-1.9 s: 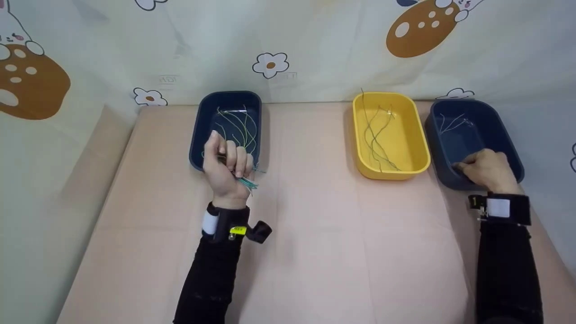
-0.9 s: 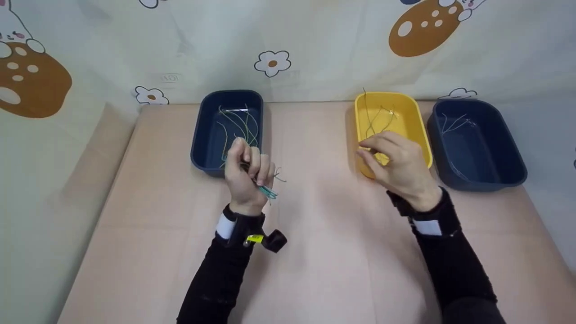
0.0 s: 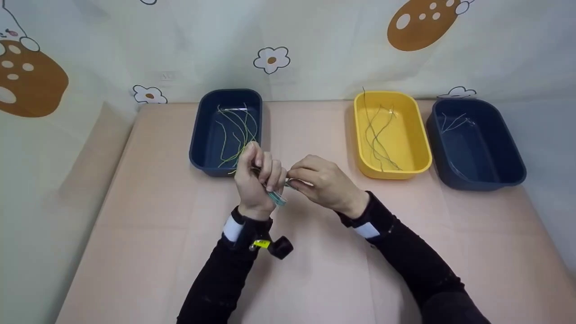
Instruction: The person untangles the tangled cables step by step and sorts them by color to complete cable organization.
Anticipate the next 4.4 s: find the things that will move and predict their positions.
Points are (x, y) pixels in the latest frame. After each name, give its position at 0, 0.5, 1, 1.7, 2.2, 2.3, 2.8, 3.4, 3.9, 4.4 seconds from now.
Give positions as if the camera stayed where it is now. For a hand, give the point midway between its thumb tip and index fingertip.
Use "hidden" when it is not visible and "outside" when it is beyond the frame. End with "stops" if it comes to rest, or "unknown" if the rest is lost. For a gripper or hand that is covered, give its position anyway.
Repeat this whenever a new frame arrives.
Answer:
tangled bundle of thin cables: (275, 193) (269, 192) (264, 188) (252, 187) (245, 179) (245, 178) (250, 180) (250, 181) (241, 177) (238, 174)
thin white cable: hidden hidden (282, 179) (288, 179) (287, 166) (289, 166) (296, 168) (299, 167) (300, 163) (303, 163)
left hand: (252, 161) (243, 156) (235, 151) (220, 148) (215, 137) (214, 136) (222, 136) (222, 140) (206, 138) (193, 139)
right hand: (285, 182) (281, 184) (288, 186) (311, 186) (327, 176) (330, 175) (339, 173) (344, 172) (360, 167) (369, 168)

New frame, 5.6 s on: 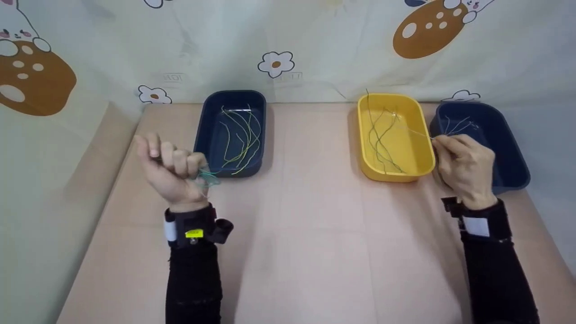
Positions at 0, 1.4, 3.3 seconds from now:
tangled bundle of thin cables: (208, 177) (242, 172) (252, 176)
thin white cable: (396, 124) (478, 125) hidden
left hand: (154, 148) (193, 145) (207, 148)
right hand: (426, 142) (509, 160) unknown

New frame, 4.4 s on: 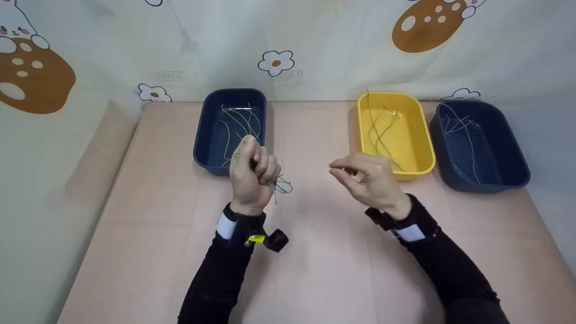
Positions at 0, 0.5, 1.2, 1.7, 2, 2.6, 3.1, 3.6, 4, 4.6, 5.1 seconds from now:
tangled bundle of thin cables: (280, 184) (287, 192) (277, 193) (265, 191) (259, 190) (256, 191) (250, 188) (256, 189) (254, 185) (255, 174) (259, 178)
thin green cable: hidden hidden (285, 189) (286, 184) (288, 180) (293, 179) (299, 176) (305, 178) (309, 177) (318, 170) (324, 176)
left hand: (251, 154) (268, 163) (253, 151) (238, 147) (231, 143) (230, 144) (224, 144) (222, 149) (222, 150) (218, 142) (222, 146)
right hand: (327, 171) (289, 191) (289, 200) (302, 198) (309, 193) (324, 187) (336, 186) (352, 184) (360, 183) (378, 177) (382, 182)

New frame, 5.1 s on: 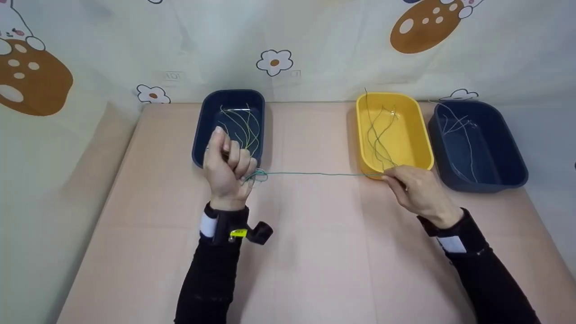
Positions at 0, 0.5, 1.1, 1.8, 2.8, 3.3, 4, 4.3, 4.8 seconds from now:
tangled bundle of thin cables: (257, 176) (247, 170) (234, 164) (241, 163) (250, 165) (254, 167) (261, 172) (264, 173) (268, 174)
thin green cable: (322, 174) (392, 137) (387, 115) (401, 96) (394, 117) (376, 121) stops
right hand: (381, 180) (413, 163) (422, 158) (417, 150) (387, 159) (378, 163) (380, 166) (380, 162) (370, 145)

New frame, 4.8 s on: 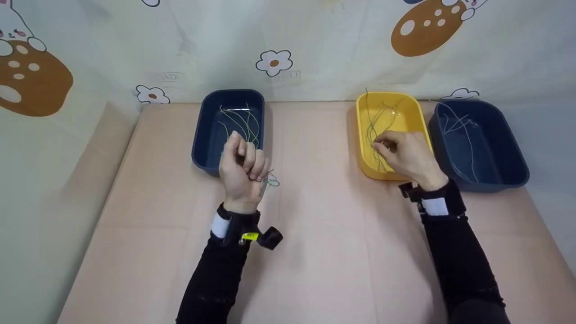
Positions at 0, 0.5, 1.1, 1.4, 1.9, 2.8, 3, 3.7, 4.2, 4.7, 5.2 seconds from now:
tangled bundle of thin cables: (269, 181) (279, 183) (289, 188) (291, 190) (294, 194) (291, 195) (291, 198) (283, 187) (270, 184) (272, 184) (270, 179)
thin green cable: hidden hidden hidden hidden hidden hidden hidden (293, 200) (284, 188) (283, 186) (283, 182)
left hand: (236, 148) (244, 151) (257, 154) (261, 158) (263, 163) (265, 159) (264, 161) (255, 159) (241, 171) (247, 175) (233, 161)
right hand: (370, 148) (339, 159) (309, 177) (299, 185) (295, 192) (288, 201) (288, 207) (299, 201) (292, 195) (288, 201) (291, 196)

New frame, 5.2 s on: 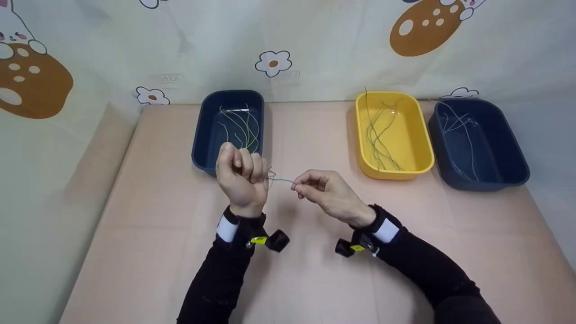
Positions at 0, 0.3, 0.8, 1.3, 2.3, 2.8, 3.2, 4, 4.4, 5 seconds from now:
tangled bundle of thin cables: (270, 176) (266, 178) (250, 178) (263, 178) hidden hidden hidden hidden hidden hidden
thin green cable: (283, 180) (280, 186) (275, 195) (298, 181) (331, 169) (347, 159) (355, 149) (357, 143) (395, 86) (406, 99)
left hand: (232, 158) (226, 154) (221, 155) (247, 162) (279, 172) (297, 188) (303, 178) (280, 177) (275, 165) (277, 164)
right hand: (291, 194) (293, 198) (298, 209) (329, 190) (379, 170) (392, 148) (410, 138) (422, 127) (454, 111) (445, 137)

